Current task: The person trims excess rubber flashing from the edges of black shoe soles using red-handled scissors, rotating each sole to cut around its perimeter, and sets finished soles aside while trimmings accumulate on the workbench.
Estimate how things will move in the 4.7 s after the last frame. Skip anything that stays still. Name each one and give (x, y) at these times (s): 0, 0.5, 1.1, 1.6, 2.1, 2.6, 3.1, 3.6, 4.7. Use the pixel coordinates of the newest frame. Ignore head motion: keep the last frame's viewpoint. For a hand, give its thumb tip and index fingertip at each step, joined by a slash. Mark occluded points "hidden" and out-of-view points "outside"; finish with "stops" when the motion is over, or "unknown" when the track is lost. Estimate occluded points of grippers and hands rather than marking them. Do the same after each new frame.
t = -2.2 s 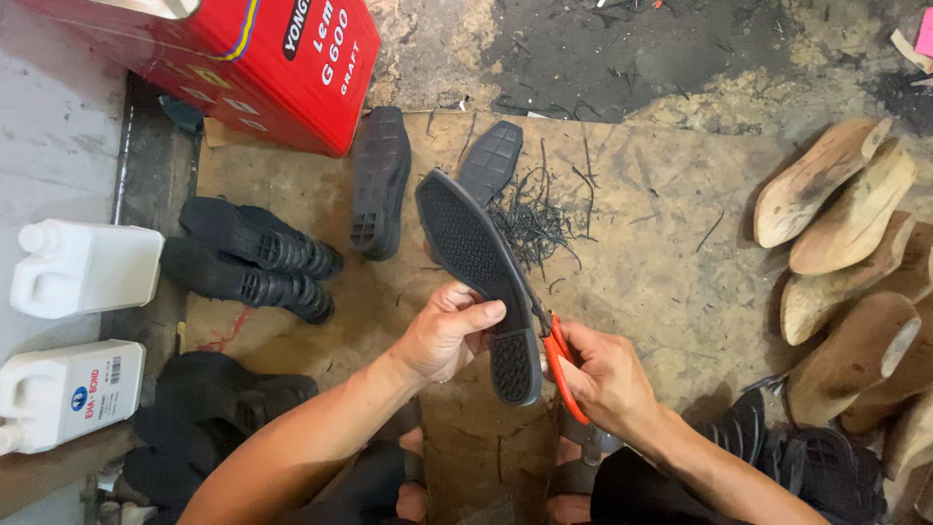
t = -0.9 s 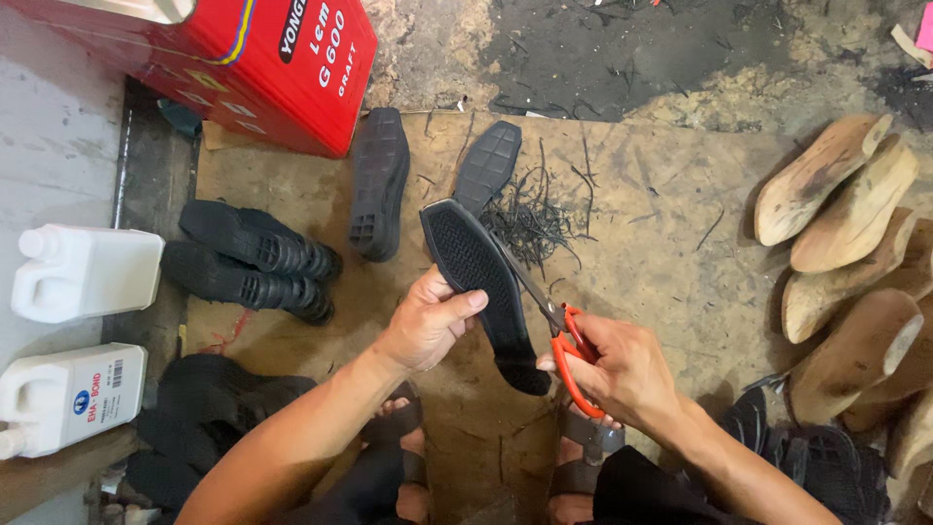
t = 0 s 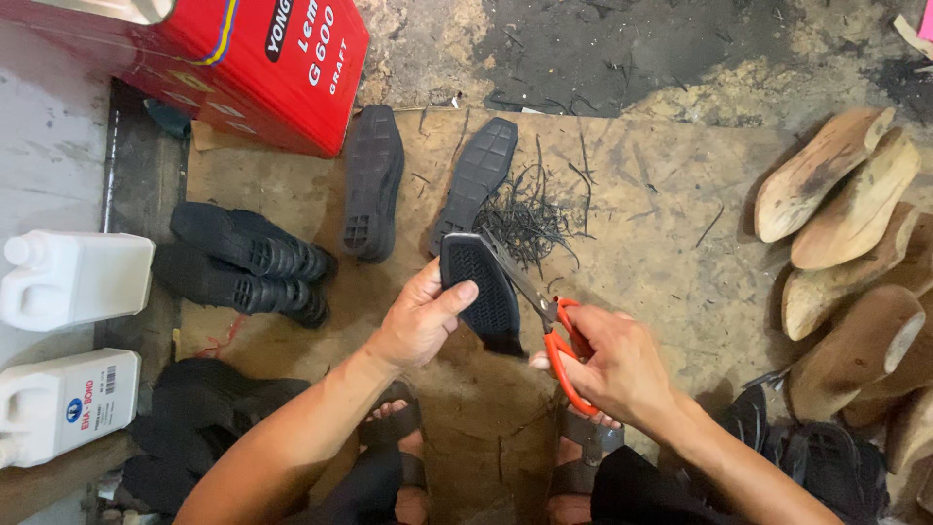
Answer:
red-handled scissors: (548, 316) (560, 318) (561, 325) (560, 331) (560, 329) (573, 315) (628, 262) (562, 307) (556, 315)
black rubber shoe sole: (484, 289) (474, 288) (470, 302) (463, 308) (467, 314) (481, 330) (560, 279) (402, 212) (423, 224)
left hand: (470, 288)/(482, 267) (459, 284)/(476, 269) (461, 301)/(476, 291) (457, 306)/(470, 299) (463, 313)/(477, 306) (481, 335)/(493, 319) (521, 346)/(555, 329) (419, 251)/(415, 208) (430, 262)/(426, 217)
right hand: (538, 361)/(573, 336) (554, 364)/(583, 346) (558, 377)/(594, 351) (563, 385)/(601, 358) (563, 381)/(599, 353) (566, 365)/(585, 335) (581, 318)/(594, 321) (544, 349)/(577, 323) (544, 360)/(583, 343)

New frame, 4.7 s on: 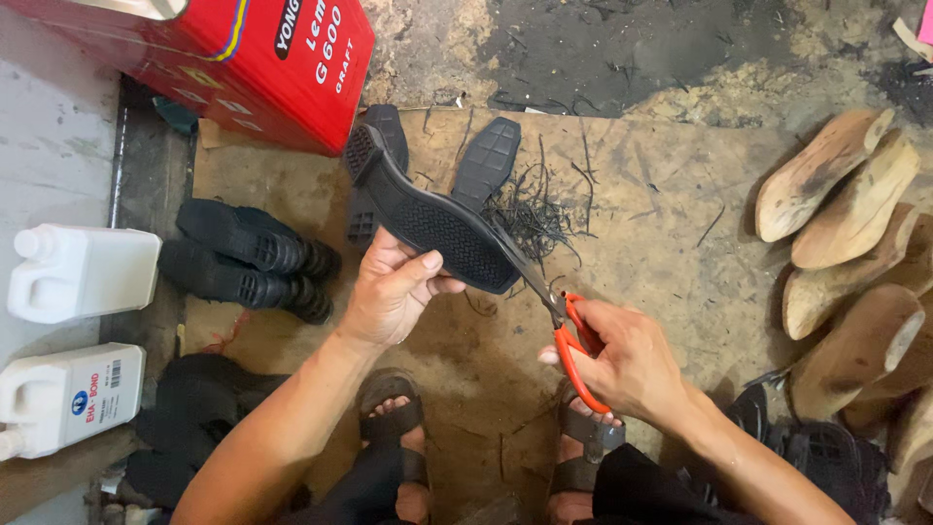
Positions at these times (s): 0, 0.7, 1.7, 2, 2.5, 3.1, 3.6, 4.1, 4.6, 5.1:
red-handled scissors: (557, 312) (555, 320) (551, 326) (551, 322) (553, 319) (553, 322) (557, 328) (551, 327) stops
black rubber shoe sole: (426, 220) (407, 208) (403, 206) (406, 209) (437, 230) (433, 237) (434, 241) (475, 275) (479, 281) (495, 307)
left hand: (433, 258)/(429, 214) (421, 251)/(414, 200) (416, 252)/(409, 198) (416, 254)/(412, 202) (442, 279)/(454, 230) (439, 265)/(441, 220) (433, 263)/(442, 233) (471, 281)/(480, 248) (462, 266)/(474, 240) (481, 284)/(493, 258)
right hand: (545, 356)/(584, 340) (547, 367)/(573, 336) (545, 369)/(564, 347) (545, 365)/(568, 349) (545, 367)/(578, 348) (545, 370)/(574, 351) (549, 370)/(578, 361) (542, 373)/(565, 348) (543, 367)/(543, 349) (542, 354)/(545, 344)

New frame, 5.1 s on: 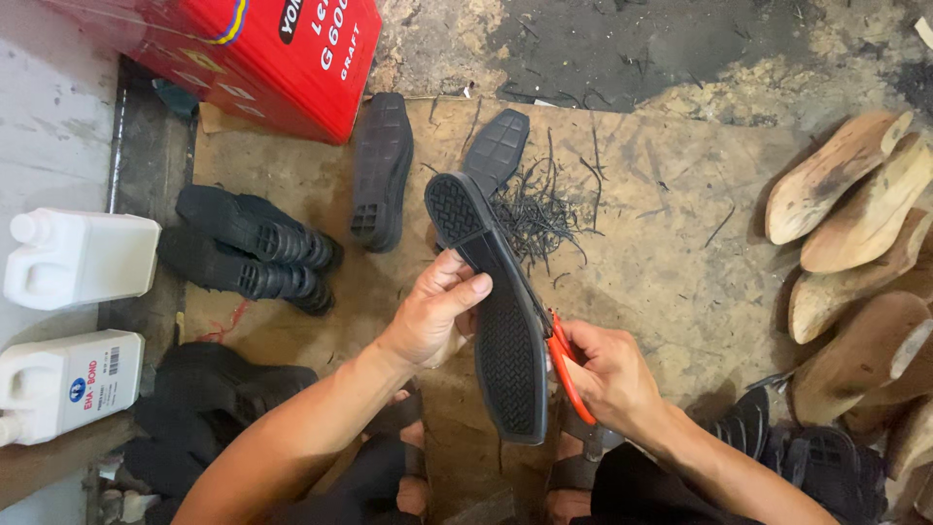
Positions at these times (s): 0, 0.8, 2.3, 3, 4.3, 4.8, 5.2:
red-handled scissors: (550, 328) (539, 321) (556, 324) (552, 297) (565, 307) (569, 311) (579, 298)
black rubber shoe sole: (499, 303) (482, 317) (473, 290) (445, 333) (426, 347) (423, 355) (437, 300)
left hand: (484, 280)/(497, 254) (473, 269)/(482, 235) (465, 292)/(483, 252) (433, 236)/(496, 261) (452, 258)/(496, 305) (460, 271)/(506, 311) (438, 259)/(458, 220)
right hand: (544, 352)/(546, 341) (538, 357)/(533, 336) (550, 374)/(586, 352) (541, 336)/(574, 297) (573, 346)/(594, 308) (581, 355)/(595, 306) (587, 338)/(610, 305)

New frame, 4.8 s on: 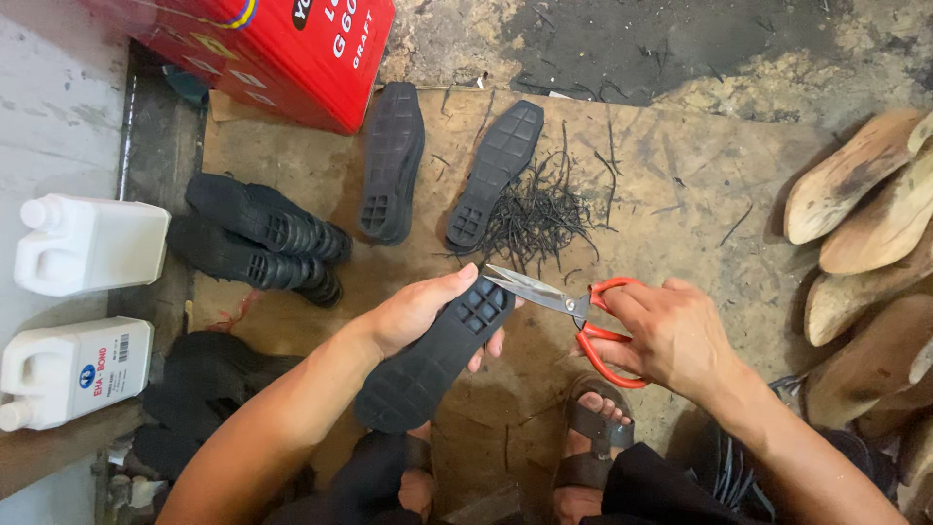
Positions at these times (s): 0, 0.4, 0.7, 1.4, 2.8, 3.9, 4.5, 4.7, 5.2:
red-handled scissors: (579, 308) (590, 295) (586, 296) (586, 285) (560, 307) (559, 320) stops
black rubber shoe sole: (436, 351) (454, 291) (391, 123) (390, 151) stops
black rubber shoe sole: (494, 172) (494, 172) (494, 172) (494, 172) (443, 226) (435, 216) (467, 247) (479, 262) (484, 267)
left hand: (470, 265)/(516, 306) (448, 253)/(469, 213) (394, 205)/(355, 156) (470, 241)/(455, 203) (454, 247)/(458, 208) (466, 270)/(475, 241) (472, 260)/(480, 234) (483, 272)/(495, 249) (489, 282)/(500, 259)
right hand: (590, 353)/(606, 304) (596, 336)/(621, 303) (589, 333)/(618, 313) (581, 319)/(616, 317) (544, 355)/(575, 322) (547, 367)/(585, 350) (543, 367)/(571, 338) (556, 351)/(567, 334) (556, 356)/(571, 336)

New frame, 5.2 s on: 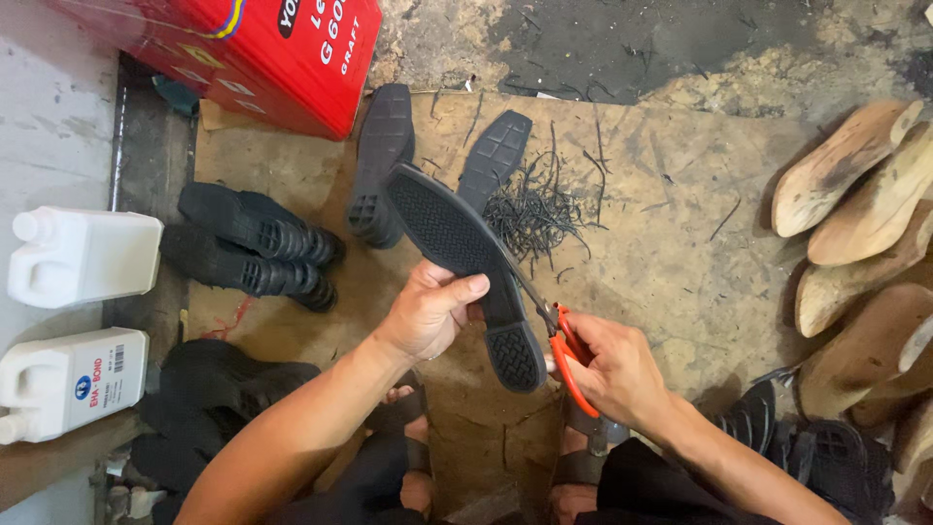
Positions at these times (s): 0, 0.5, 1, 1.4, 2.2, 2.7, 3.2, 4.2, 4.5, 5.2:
red-handled scissors: (551, 319) (558, 316) (558, 313) (558, 301) (557, 305) (558, 299) (557, 303) (566, 310) (567, 318) (579, 293)
black rubber shoe sole: (472, 268) (478, 271) (482, 269) (469, 250) (493, 278) (498, 283) (502, 279) (477, 286) (471, 292) (521, 327)
left hand: (482, 283)/(492, 260) (486, 291)/(500, 272) (486, 291)/(502, 272) (461, 261)/(475, 241) (485, 290)/(496, 276) (490, 300)/(503, 287) (486, 277)/(494, 261) (464, 290)/(482, 275) (460, 296)/(480, 282) (511, 329)/(534, 287)
right hand: (550, 354)/(565, 335) (552, 356)/(559, 334) (544, 350)/(573, 339) (545, 340)/(570, 311) (540, 350)/(584, 335) (545, 348)/(580, 321) (540, 344)/(582, 329) (558, 358)/(601, 336) (565, 371)/(608, 347) (558, 337)/(563, 322)

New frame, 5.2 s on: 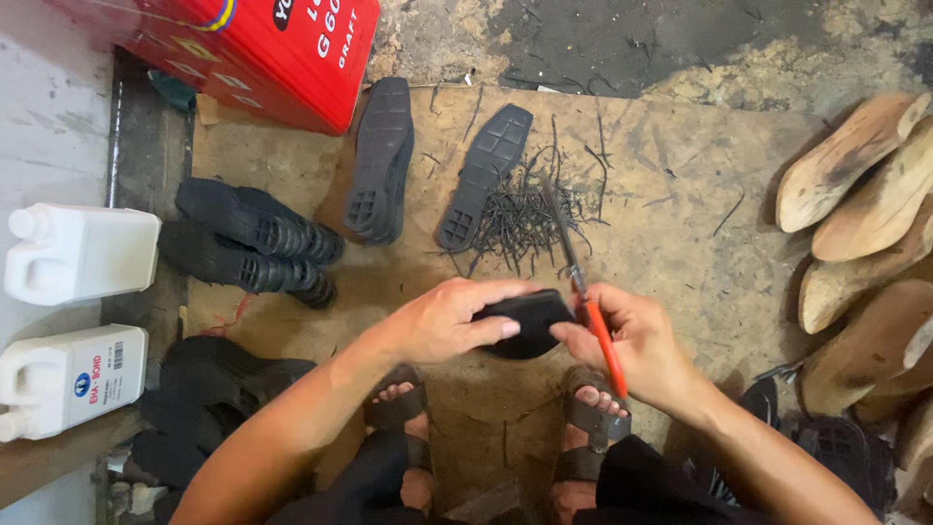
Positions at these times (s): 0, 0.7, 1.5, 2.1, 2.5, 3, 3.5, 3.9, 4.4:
red-handled scissors: (580, 289) (593, 276) (569, 294) (567, 303) (568, 307) (569, 312) (561, 305) (560, 313) (555, 318)
black rubber shoe sole: (522, 324) (473, 234) (439, 214) (435, 216) (417, 203) (416, 205) (429, 215) (441, 225) (449, 240)
left hand: (512, 326)/(535, 283) (469, 269)/(475, 218) (441, 247)/(434, 196) (437, 249)/(428, 197) (421, 243)/(410, 179) (421, 251)/(412, 187) (438, 250)/(439, 211) (444, 266)/(448, 210) (449, 259)/(455, 226)
right hand: (559, 334)/(564, 318) (563, 331)/(567, 312) (552, 342)/(600, 326) (554, 354)/(601, 336) (559, 357)/(599, 343) (560, 363)/(597, 343) (551, 351)/(591, 328) (552, 362)/(590, 340) (547, 371)/(583, 336)

